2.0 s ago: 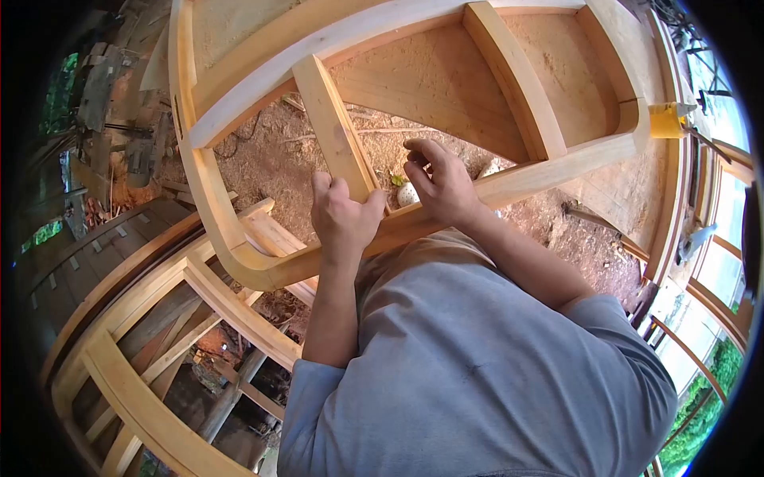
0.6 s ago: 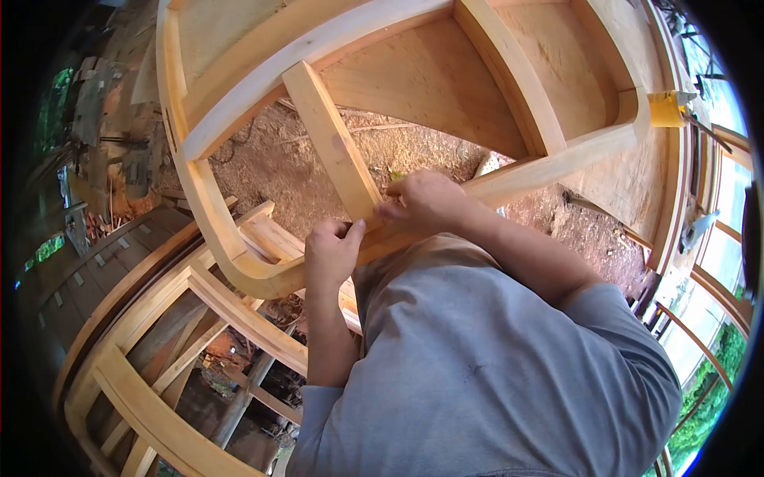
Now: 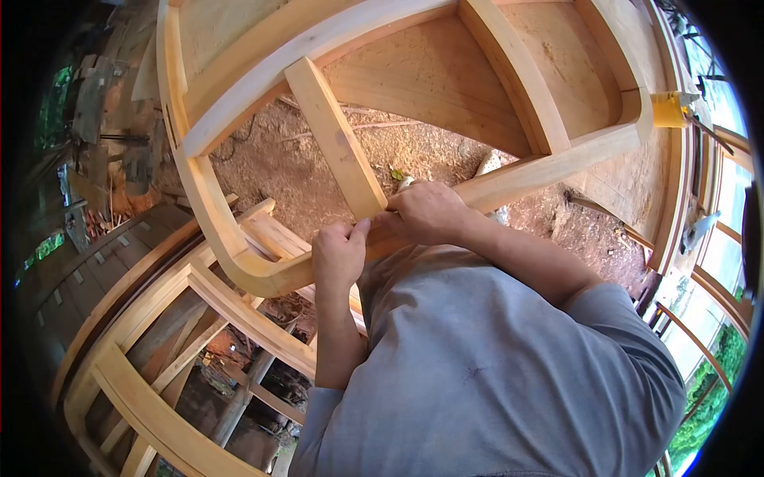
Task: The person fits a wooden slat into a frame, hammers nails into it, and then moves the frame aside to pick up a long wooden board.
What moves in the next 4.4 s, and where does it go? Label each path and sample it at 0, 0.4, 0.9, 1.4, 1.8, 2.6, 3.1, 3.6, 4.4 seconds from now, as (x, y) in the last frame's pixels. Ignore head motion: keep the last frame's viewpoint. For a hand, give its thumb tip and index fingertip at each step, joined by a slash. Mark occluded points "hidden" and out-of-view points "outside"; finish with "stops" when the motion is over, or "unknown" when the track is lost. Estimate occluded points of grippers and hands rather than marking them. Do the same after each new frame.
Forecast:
left hand: (366, 217)/(356, 238) (313, 90)/(288, 99) (328, 81)/(308, 84) (329, 86)/(306, 87) (328, 88)/(310, 90) (361, 136)/(330, 139) (377, 181)/(347, 187) (389, 197)/(355, 201) (384, 201)/(357, 201)
right hand: (384, 216)/(403, 213) (392, 175)/(399, 181) (406, 191)/(393, 175) (412, 173)/(412, 145) (615, 162)/(602, 175) (667, 213)/(659, 214) (662, 174)/(653, 179) (644, 169)/(640, 169) (643, 165)/(639, 164)

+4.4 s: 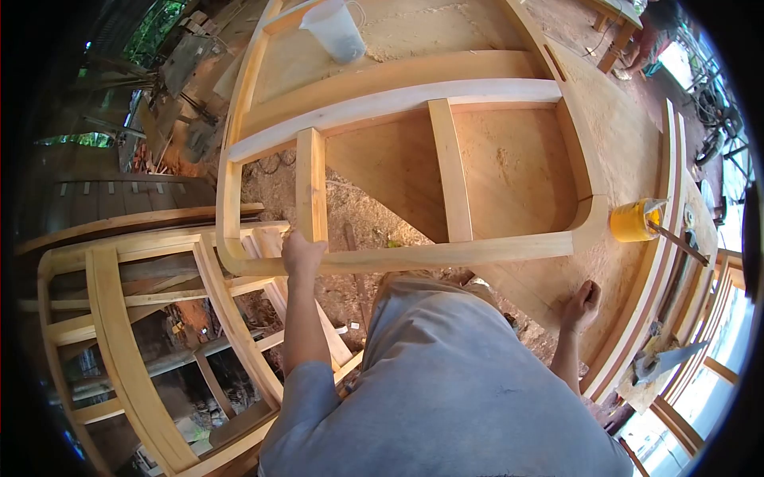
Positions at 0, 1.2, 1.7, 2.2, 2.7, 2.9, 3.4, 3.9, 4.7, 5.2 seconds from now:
short wooden slat: (312, 188) (322, 170) stops
claw hammer: (676, 280) (676, 280) (676, 280) (676, 280) (681, 272) (685, 281) (599, 388) (576, 336) (575, 313) (574, 314)
translucent plastic pitcher: (334, 31) (334, 31) (334, 31) (334, 31) (334, 31) (334, 31) (343, 31) (351, 52) (341, 51) (350, 49)
left hand: (323, 241)/(307, 235) (456, 119)/(437, 108) (457, 119)/(437, 112) (357, 135)/(347, 141) (334, 58)/(327, 59) (326, 14)/(320, 15) (347, 40)/(347, 41) (355, 19)/(351, 19) (371, 50)/(367, 49) (366, 40)/(360, 40)
right hand: (589, 279)/(588, 278) (590, 282)/(588, 285) (590, 282)/(588, 288) (656, 311)/(664, 307) (668, 285)/(679, 283) (681, 275)/(676, 290) (618, 369)/(610, 371) (569, 321)/(564, 334) (567, 311)/(578, 322) (564, 312)/(576, 325)

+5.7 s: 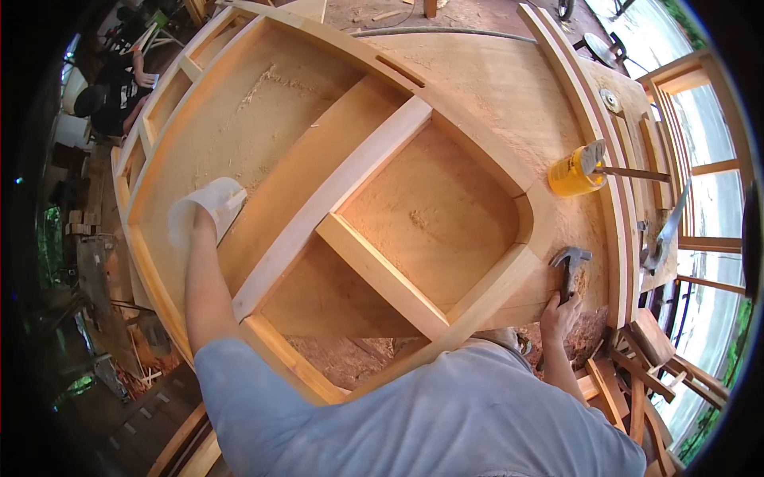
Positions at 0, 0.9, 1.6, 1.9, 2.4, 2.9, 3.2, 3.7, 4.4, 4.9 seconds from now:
claw hammer: (566, 284) (566, 285) (575, 292) (598, 270) (549, 216) (511, 136) (492, 124) (470, 119) stops
translucent plastic pitcher: (209, 210) (200, 188) stops
left hand: (223, 189)/(219, 190) (258, 172)/(257, 169) (287, 163)/(291, 157) (357, 116)/(357, 111) (406, 101)/(408, 98) stops
right hand: (559, 290)/(574, 289) (557, 291)/(574, 288) (565, 299)/(571, 293) (584, 297)/(587, 282) (547, 274)/(548, 258) (530, 196)/(526, 178) (507, 161)/(509, 153) (483, 141)/(490, 137) (484, 143)/(490, 140) (482, 145)/(485, 142)

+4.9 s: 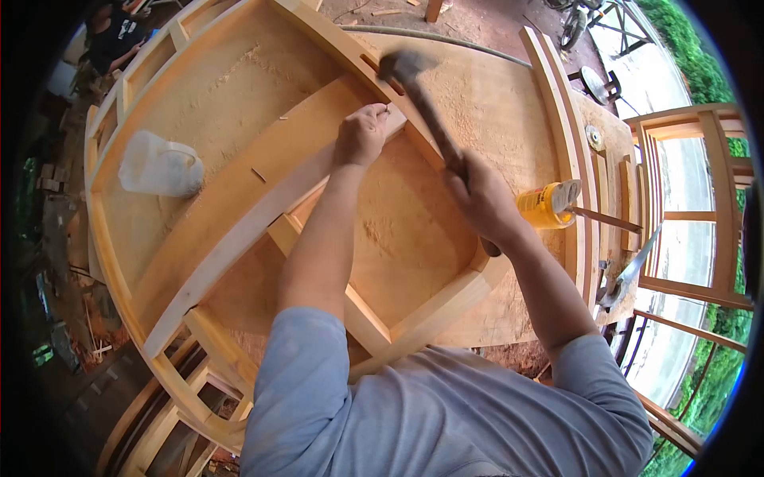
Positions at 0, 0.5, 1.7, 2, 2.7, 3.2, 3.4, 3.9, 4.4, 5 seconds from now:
claw hammer: (439, 137) (441, 147) (498, 184) (499, 186) (498, 182) (498, 179) (500, 196) (467, 148) (436, 113) (403, 75)
left hand: (384, 109)/(384, 105) (385, 112)/(383, 110) (394, 128)/(374, 120) (393, 129)/(378, 118) (390, 132)/(378, 123) (386, 130)/(377, 124) (361, 138)/(361, 132) (359, 140)/(359, 134) (394, 129)/(374, 122) (395, 128)/(374, 127)
right hand: (450, 171)/(455, 168) (453, 168)/(459, 167) (495, 200)/(496, 212) (497, 201)/(498, 213) (492, 200)/(493, 208) (491, 205)/(490, 204) (493, 211)/(488, 205) (462, 145)/(459, 143) (417, 103)/(423, 106) (393, 74)/(390, 79)

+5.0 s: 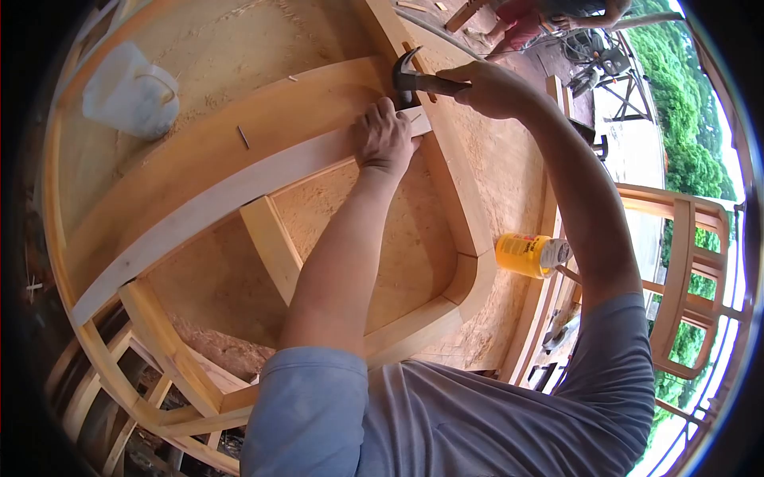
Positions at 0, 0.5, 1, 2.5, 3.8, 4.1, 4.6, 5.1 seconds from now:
claw hammer: (460, 88) (473, 79) (463, 96) (514, 276) (488, 176) (503, 178) (474, 178) (452, 188)
left hand: (414, 134)/(393, 125) (417, 132)/(392, 122) (416, 134)/(393, 123) (409, 135)/(404, 127) (393, 141)/(375, 127) stops
right hand: (452, 83)/(442, 85) (475, 91)/(463, 61) (465, 92)/(446, 83) (494, 303)/(497, 301) (488, 196)/(485, 202) (506, 208)/(503, 201) (500, 202)/(489, 201) (464, 199)/(465, 194)

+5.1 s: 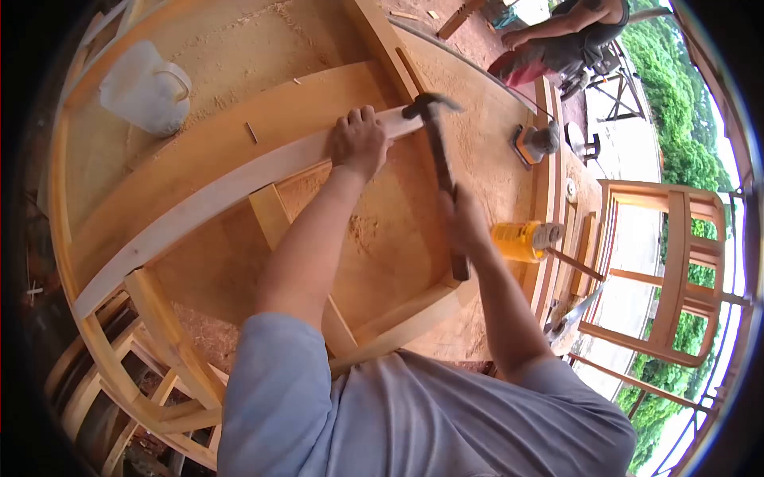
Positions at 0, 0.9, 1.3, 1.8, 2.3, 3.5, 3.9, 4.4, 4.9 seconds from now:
claw hammer: (443, 173) (446, 167) (437, 170) (467, 358) (454, 377) (463, 356) stops
translucent plastic pitcher: (146, 89) (146, 89) (146, 89) (146, 89) (146, 89) (146, 89) (146, 89) (151, 93) (138, 137)
left hand: (388, 137)/(372, 123) (391, 138)/(374, 124) (387, 134)/(369, 117) (219, 108)/(232, 98) (245, 127)/(246, 123) (209, 205)/(213, 189) (98, 119)/(105, 119) (148, 66)/(144, 67) (167, 104)/(169, 100)
right hand: (454, 182)/(455, 179) (442, 185)/(447, 187) (434, 183)/(436, 188) (448, 360)/(452, 370) (442, 384)/(445, 392) (451, 363)/(455, 368) (451, 351)/(453, 352) (450, 343)/(453, 346) (450, 341)/(453, 343)

